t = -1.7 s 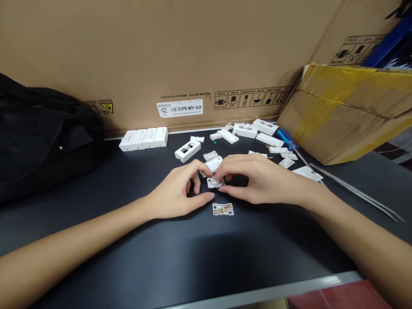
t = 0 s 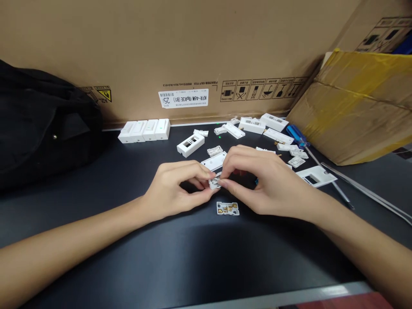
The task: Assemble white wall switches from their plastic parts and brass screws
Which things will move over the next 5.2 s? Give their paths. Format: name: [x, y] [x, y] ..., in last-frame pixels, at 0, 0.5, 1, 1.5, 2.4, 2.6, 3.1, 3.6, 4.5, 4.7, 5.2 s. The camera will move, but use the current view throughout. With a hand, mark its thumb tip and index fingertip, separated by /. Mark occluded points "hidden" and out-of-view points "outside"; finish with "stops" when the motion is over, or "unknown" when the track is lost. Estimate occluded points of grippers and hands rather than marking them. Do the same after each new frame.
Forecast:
small white switch base with brass contacts: [227, 209] [227, 209] [227, 209] [227, 209] [227, 211] [227, 212] [228, 213] [229, 215] [237, 221] [239, 225] [241, 277]
small white switch mechanism cover: [216, 183] [222, 186] [233, 182] [230, 199] [226, 207] [227, 207] [229, 209] [228, 211] [239, 219] [242, 223] [244, 278]
left hand: [214, 189]/[213, 185] [216, 192]/[222, 186] [207, 193]/[218, 180] [216, 224]/[218, 194] [218, 216]/[219, 211] [218, 216]/[219, 211] [216, 216]/[214, 216] [213, 215]/[213, 218] [220, 205]/[222, 190] [234, 245]/[236, 228] [234, 297]/[234, 293]
right hand: [225, 181]/[229, 185] [223, 182]/[228, 185] [238, 184]/[243, 185] [238, 204]/[235, 201] [233, 213]/[228, 206] [232, 213]/[228, 205] [232, 217]/[238, 217] [240, 216]/[248, 218] [250, 230]/[253, 231] [245, 231]/[249, 228] outside/[249, 257]

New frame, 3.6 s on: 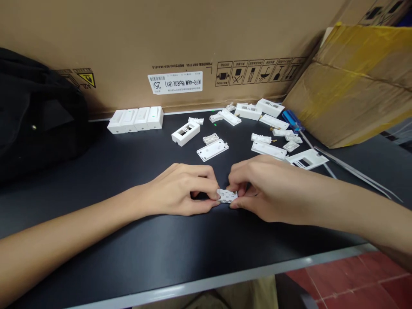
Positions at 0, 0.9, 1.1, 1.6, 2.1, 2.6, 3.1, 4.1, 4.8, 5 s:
small white switch base with brass contacts: [227, 200] [235, 205] [237, 208] [240, 254] [242, 288] [236, 196] [208, 137] [208, 152] stops
small white switch mechanism cover: [227, 196] [237, 202] [240, 206] [242, 254] [246, 289] [241, 194] [208, 131] [209, 147] stops
left hand: [212, 201]/[212, 203] [219, 191]/[220, 177] [233, 226]/[235, 211] [234, 271]/[234, 268] outside/[236, 308] [243, 212]/[252, 198] [210, 142]/[207, 131] [218, 157]/[210, 150] [221, 157]/[211, 148] [221, 158]/[212, 149]
right hand: [238, 200]/[245, 201] [247, 212]/[251, 212] [243, 213]/[247, 211] [242, 281]/[247, 236] [253, 287]/[255, 272] [250, 203]/[250, 190] [216, 136]/[215, 138] [228, 150]/[226, 164] stops

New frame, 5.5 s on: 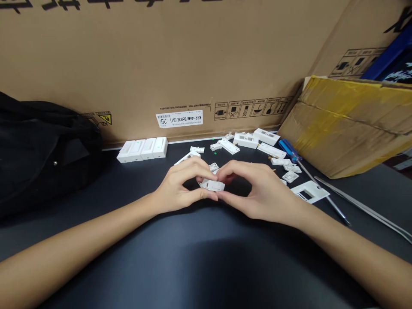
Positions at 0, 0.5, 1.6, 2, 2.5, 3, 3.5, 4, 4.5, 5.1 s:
small white switch base with brass contacts: [212, 187] [232, 203] [228, 173] [226, 176] [221, 194] [215, 200] [218, 199] [218, 200] [227, 198] [227, 198]
small white switch mechanism cover: [212, 185] [232, 200] [228, 170] [226, 173] [221, 191] [215, 197] [218, 196] [218, 197] [227, 195] [227, 195]
flat white back plate with holes: hidden [214, 179] [211, 196] [204, 194] [212, 203] [212, 203] [215, 202] [217, 202] [226, 199] [226, 198]
left hand: [217, 200]/[215, 179] [207, 193]/[205, 190] [204, 202]/[209, 199] [198, 201]/[209, 188] [204, 210]/[208, 194] [206, 210]/[211, 199] [207, 210]/[210, 202] [212, 207]/[206, 204] [212, 208]/[216, 201] [212, 205]/[217, 201]
right hand: [220, 192]/[219, 186] [235, 207]/[227, 205] [229, 178]/[226, 171] [228, 182]/[226, 176] [224, 198]/[219, 192] [219, 202]/[213, 197] [225, 198]/[220, 197] [223, 196]/[224, 199] [288, 200]/[311, 190] [348, 168]/[321, 172]

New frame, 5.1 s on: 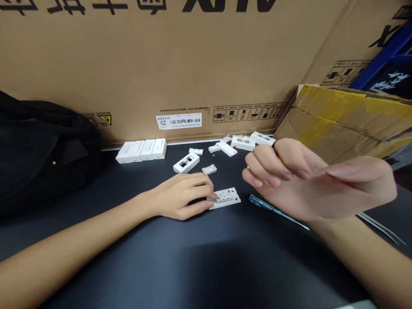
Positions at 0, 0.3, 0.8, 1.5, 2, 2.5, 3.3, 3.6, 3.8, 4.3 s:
small white switch base with brass contacts: [225, 198] [224, 198] [219, 195] [219, 195] [219, 195] [219, 195] [218, 190] [217, 189] [218, 189] [216, 192]
small white switch mechanism cover: [225, 196] [224, 195] [219, 192] [219, 192] [219, 192] [219, 192] [218, 187] [217, 187] [219, 186] [216, 189]
flat white back plate with holes: [224, 198] [225, 197] [222, 197] [222, 197] [222, 197] [222, 197] [216, 192] stops
white switch housing with openings: [186, 163] [186, 163] [192, 160] [193, 159] [221, 183] [239, 169] [245, 169] [237, 173] stops
left hand: [210, 205]/[215, 201] [210, 202]/[215, 200] [200, 175]/[201, 171] [195, 168]/[194, 159] [207, 199]/[206, 173] [206, 199]/[211, 182] [210, 200]/[207, 180] [209, 197]/[208, 183] [209, 196]/[210, 189] [209, 200]/[209, 190]
right hand: [333, 169]/[311, 174] [340, 171]/[310, 156] [295, 144]/[317, 159] [255, 134]/[235, 138] [224, 199]/[219, 176] [235, 186]/[235, 158] [230, 176]/[228, 154] [232, 184]/[225, 156] [231, 187]/[223, 152] [234, 171]/[242, 154]

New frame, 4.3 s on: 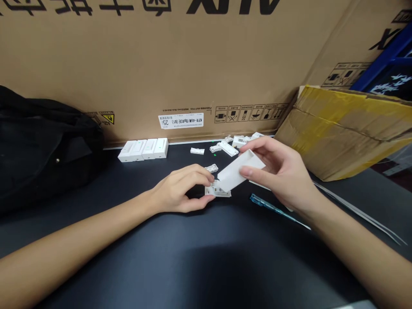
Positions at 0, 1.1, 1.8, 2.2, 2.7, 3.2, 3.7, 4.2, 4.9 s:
white switch housing with openings: [240, 170] [254, 173] [223, 188] [221, 191] [233, 173] [224, 190] [224, 188] [226, 189] [227, 193]
left hand: [211, 199]/[212, 189] [211, 203]/[209, 191] [213, 208]/[197, 194] [214, 212]/[199, 192] [213, 207]/[202, 192] [214, 208]/[204, 187] [214, 207]/[204, 187] [215, 208]/[209, 186] [208, 191]/[220, 189]
right hand: [238, 169]/[245, 154] [261, 166]/[254, 160] [222, 202]/[224, 185] [220, 207]/[223, 193] [229, 188]/[230, 173] [224, 205]/[221, 190] [223, 202]/[220, 188] [225, 203]/[220, 191] [223, 208]/[219, 194]

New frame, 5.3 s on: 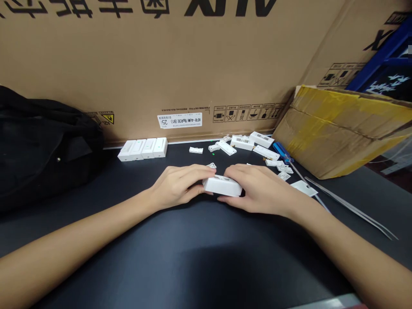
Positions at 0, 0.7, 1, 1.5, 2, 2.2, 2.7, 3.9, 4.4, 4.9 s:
flat white back plate with holes: hidden hidden hidden hidden [211, 192] [223, 198] [223, 198] [223, 198] hidden hidden
white switch housing with openings: [222, 185] [220, 188] [215, 190] [211, 179] [198, 171] [198, 173] [202, 190] [213, 185] [218, 184] [219, 184]
white rocker button: [255, 168] [255, 168] [255, 168] [255, 168] [255, 168] [255, 168] [251, 170] [243, 166] [236, 180] [236, 178]
left hand: [206, 187]/[215, 175] [207, 197]/[211, 184] [212, 209]/[202, 191] [208, 192]/[196, 190] [201, 183]/[190, 168] [200, 183]/[201, 162] [216, 208]/[201, 191] [216, 180]/[217, 182] [224, 185]/[225, 175] [222, 192]/[222, 180]
right hand: [222, 196]/[228, 186] [218, 202]/[238, 189] [224, 203]/[228, 192] [215, 196]/[222, 178] [219, 197]/[221, 185] [244, 161]/[246, 162] [248, 169]/[252, 171] [238, 163]/[244, 157] [238, 178]/[230, 159] [235, 182]/[234, 164]

